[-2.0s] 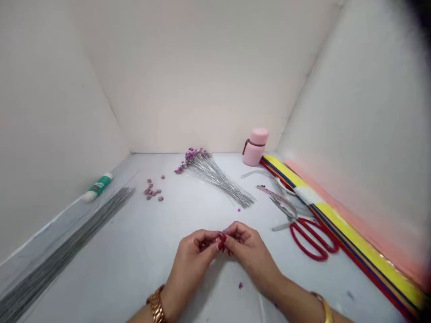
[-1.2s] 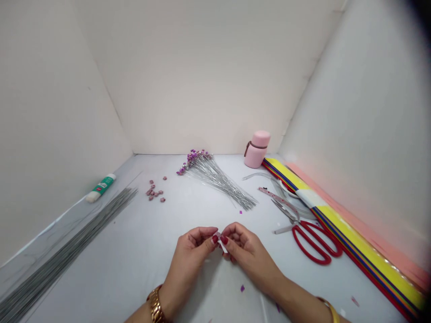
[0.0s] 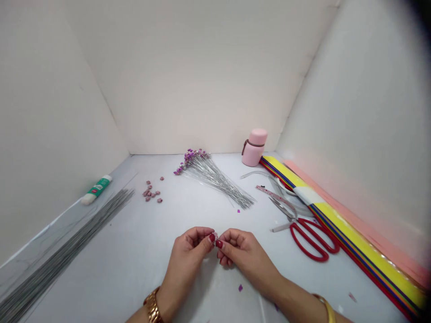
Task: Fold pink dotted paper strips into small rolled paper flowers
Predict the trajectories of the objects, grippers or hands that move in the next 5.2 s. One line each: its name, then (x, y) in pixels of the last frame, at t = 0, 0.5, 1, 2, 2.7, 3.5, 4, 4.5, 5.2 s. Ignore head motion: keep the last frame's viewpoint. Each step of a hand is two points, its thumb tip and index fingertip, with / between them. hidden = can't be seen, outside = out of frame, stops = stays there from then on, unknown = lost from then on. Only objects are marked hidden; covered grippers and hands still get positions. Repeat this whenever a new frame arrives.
left hand: (215, 236)/(215, 236) (212, 235)/(215, 236) (218, 243)/(222, 241) (220, 240)/(219, 238) (215, 238)/(216, 236) (216, 237)/(219, 235) (214, 235)/(218, 234) (214, 236)/(218, 237) (218, 238)/(223, 243)
right hand: (218, 240)/(219, 250) (218, 246)/(213, 247) (219, 240)/(220, 251) (221, 241)/(219, 251) (220, 242)/(220, 240) (221, 243)/(220, 239) (221, 238)/(222, 240) (219, 238)/(222, 241) (220, 242)/(222, 235)

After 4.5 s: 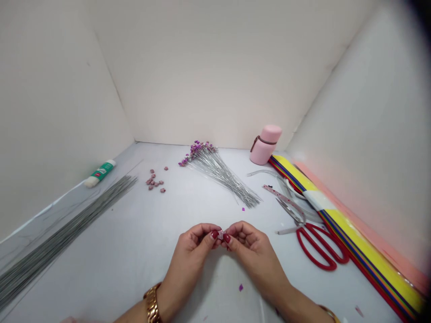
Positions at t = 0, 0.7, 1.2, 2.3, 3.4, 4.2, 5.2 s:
left hand: (219, 233)/(223, 234) (223, 235)/(228, 241) (220, 237)/(228, 242) (222, 231)/(233, 230) (222, 234)/(228, 244) (221, 235)/(224, 238) (222, 243)/(231, 245)
right hand: (224, 236)/(227, 239) (225, 240)/(227, 232) (222, 241)/(226, 249) (227, 232)/(224, 248) (224, 235)/(223, 253) (223, 242)/(216, 238) (228, 241)/(218, 234)

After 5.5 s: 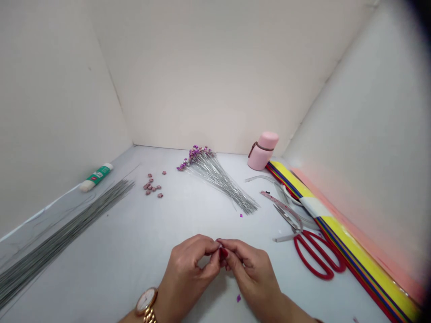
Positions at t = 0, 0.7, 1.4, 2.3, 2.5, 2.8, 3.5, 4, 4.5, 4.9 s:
left hand: (217, 252)/(224, 257) (216, 241)/(222, 242) (215, 252)/(222, 252) (215, 242)/(226, 243) (214, 240)/(224, 241) (216, 243)/(223, 244) stops
right hand: (226, 252)/(216, 244) (225, 243)/(215, 240) (226, 249)/(215, 244) (223, 244)/(216, 243) (223, 241)/(217, 245) (224, 245)/(216, 245) (225, 247)/(217, 241) (222, 242)/(215, 239) (227, 247)/(216, 240) (227, 248)/(217, 244)

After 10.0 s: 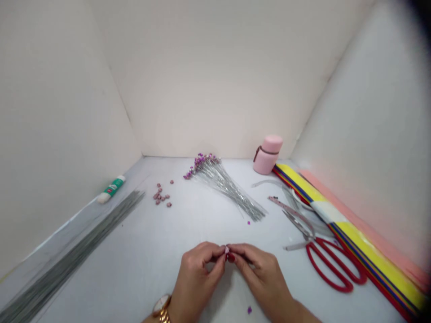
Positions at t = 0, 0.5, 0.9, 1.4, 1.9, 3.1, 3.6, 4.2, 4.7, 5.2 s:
left hand: (223, 255)/(229, 256) (222, 255)/(230, 257) (221, 252)/(227, 254) (222, 251)/(227, 247) (225, 251)/(226, 250) (223, 256)/(229, 254) (221, 254)/(230, 248) (221, 252)/(228, 253) (221, 252)/(231, 248) (222, 255)/(230, 257)

